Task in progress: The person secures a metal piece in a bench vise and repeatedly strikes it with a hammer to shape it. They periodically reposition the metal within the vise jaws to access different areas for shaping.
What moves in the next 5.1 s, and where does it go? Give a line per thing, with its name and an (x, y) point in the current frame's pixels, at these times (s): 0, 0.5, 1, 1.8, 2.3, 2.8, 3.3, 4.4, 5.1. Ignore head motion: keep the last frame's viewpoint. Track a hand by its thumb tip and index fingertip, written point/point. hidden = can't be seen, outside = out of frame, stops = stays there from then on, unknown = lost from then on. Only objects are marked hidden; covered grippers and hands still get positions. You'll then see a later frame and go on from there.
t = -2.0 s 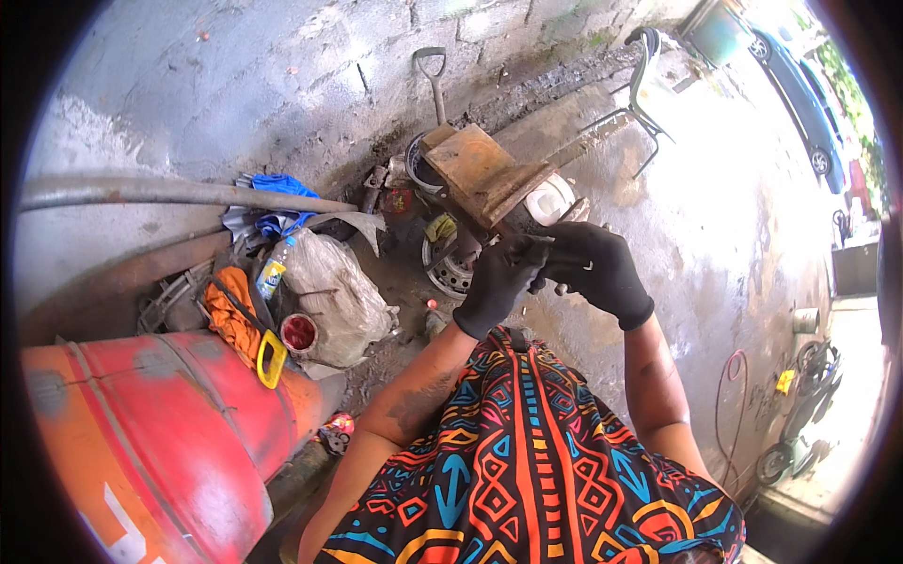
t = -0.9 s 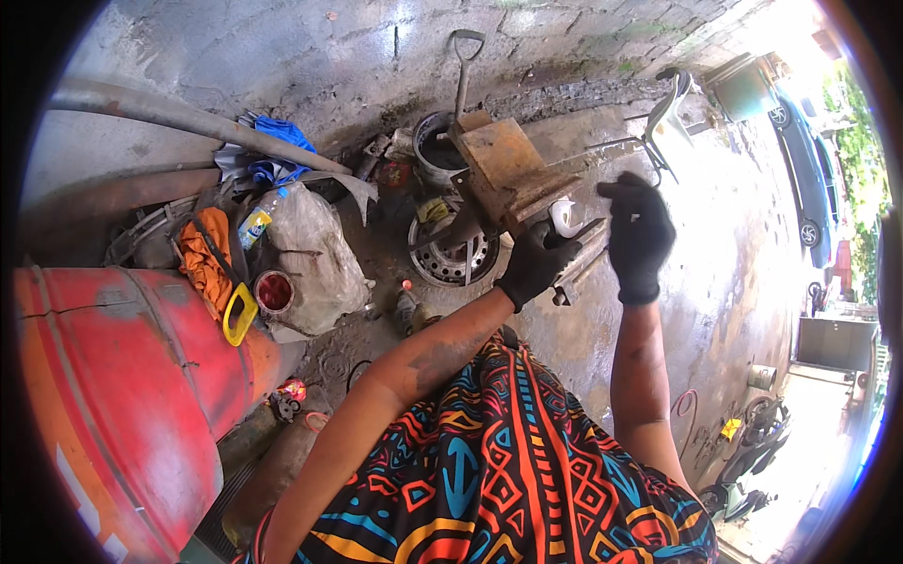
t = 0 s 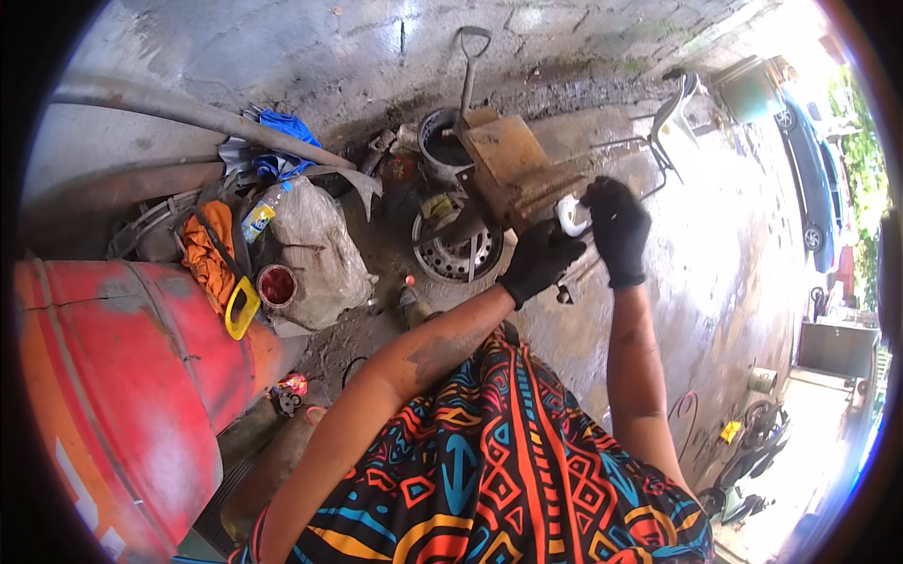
short steel socket with square hole: (583, 194) (600, 189) (593, 189) (582, 205) (577, 207) (567, 212) hidden (575, 191) (570, 206)
left hand: (581, 241)/(572, 237) (578, 241)/(567, 233) (581, 238)/(570, 237) (563, 224)/(563, 227) stops
right hand: (598, 195)/(595, 179) (609, 190)/(609, 190) (608, 189)/(604, 184) (588, 206)/(590, 200) (580, 219)/(578, 202) (578, 211)/(582, 194) (597, 215)/(598, 184) (579, 196)/(584, 172) (578, 209)/(584, 183)

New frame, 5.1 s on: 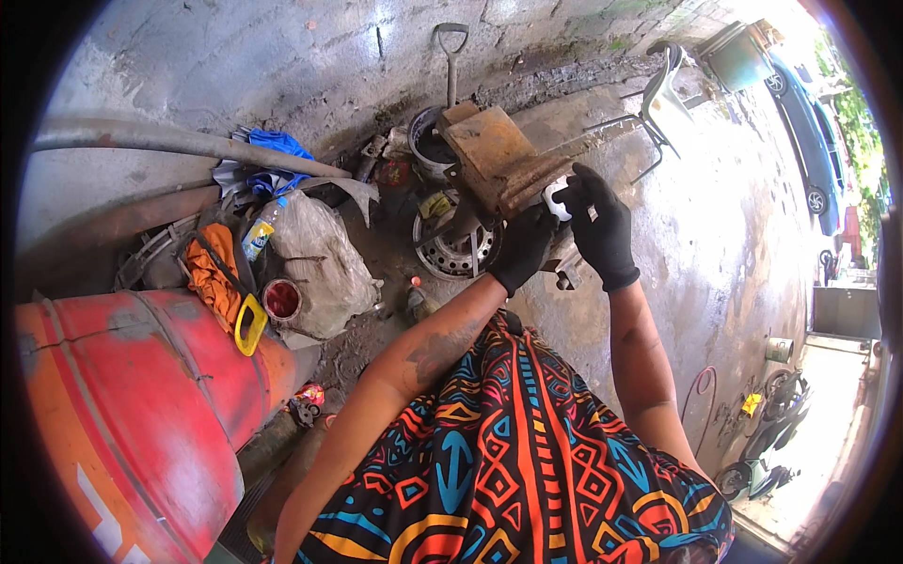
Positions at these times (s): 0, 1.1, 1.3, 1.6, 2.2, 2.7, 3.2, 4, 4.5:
short steel socket with square hole: (562, 196) (561, 202) (563, 203) (560, 197) (552, 195) (542, 192) stops
left hand: (556, 216)/(559, 217) (554, 222)/(561, 218) (535, 235)/(536, 222) (553, 219)/(547, 181) (552, 210)/(547, 189) (543, 206)/(542, 189) (539, 208)/(537, 194) (530, 206)/(531, 194) (530, 207)/(533, 194)
right hand: (570, 198)/(574, 171) (558, 216)/(587, 159) (560, 218)/(588, 162) (557, 220)/(577, 161) (582, 213)/(590, 164) (586, 214)/(585, 184) (560, 223)/(562, 189) stops

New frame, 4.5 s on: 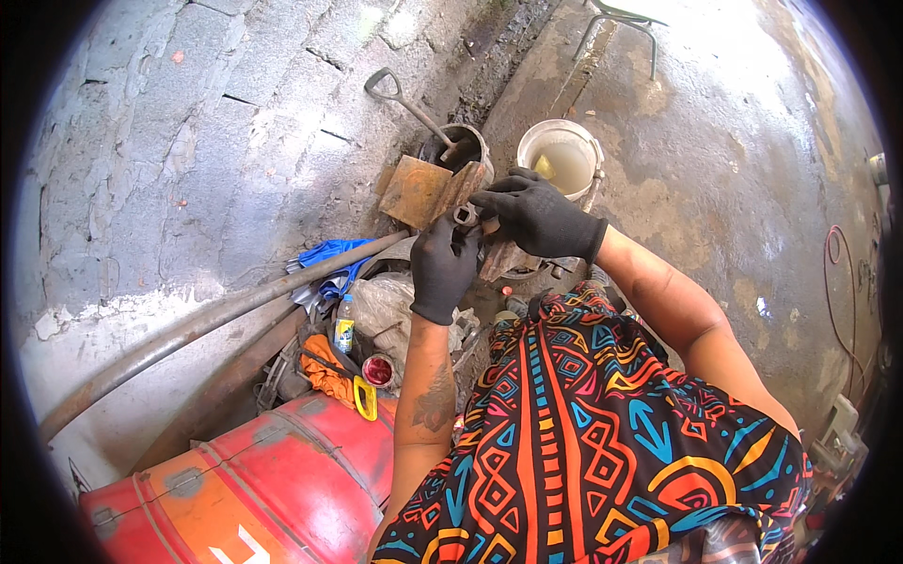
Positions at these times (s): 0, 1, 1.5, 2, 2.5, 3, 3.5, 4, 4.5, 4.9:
left hand: (468, 232)/(464, 218) (419, 303)/(412, 297) (430, 314)/(427, 308) (434, 314)/(430, 308) (437, 313)/(432, 307) stops
right hand: (498, 233)/(477, 199) (494, 225)/(461, 181) (487, 222)/(460, 187) (486, 222)/(461, 196) stops

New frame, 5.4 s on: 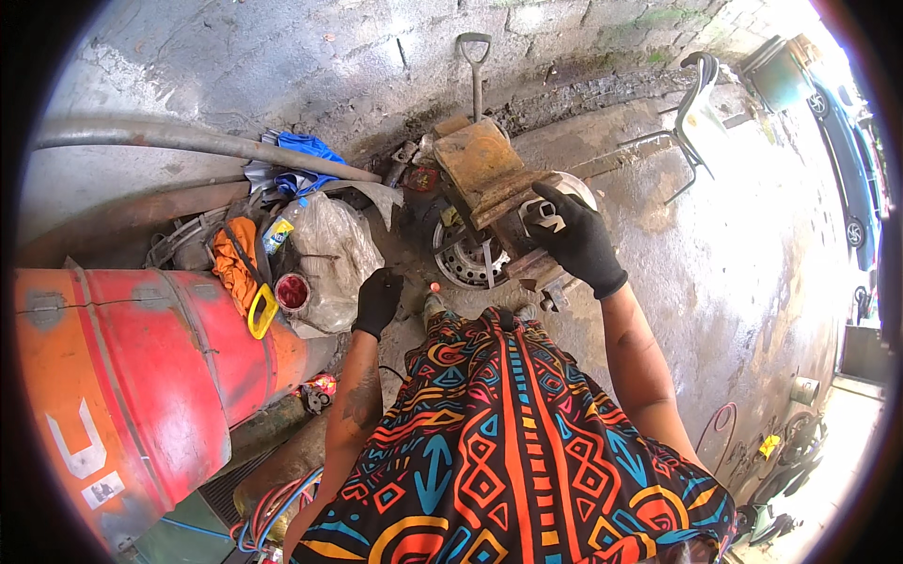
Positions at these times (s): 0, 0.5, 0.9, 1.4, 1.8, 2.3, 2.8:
left hand: (395, 275)/(393, 272) (396, 277)/(395, 276) (398, 281)/(393, 279) (382, 315)/(389, 321) (393, 314)/(395, 315) (429, 255)/(426, 259) (551, 250)/(555, 253)
right hand: (536, 228)/(538, 186) (536, 230)/(538, 184) (546, 238)/(558, 185) (612, 325)/(624, 319) (540, 443)/(540, 446) (528, 423)/(528, 425) (512, 457)/(507, 455)

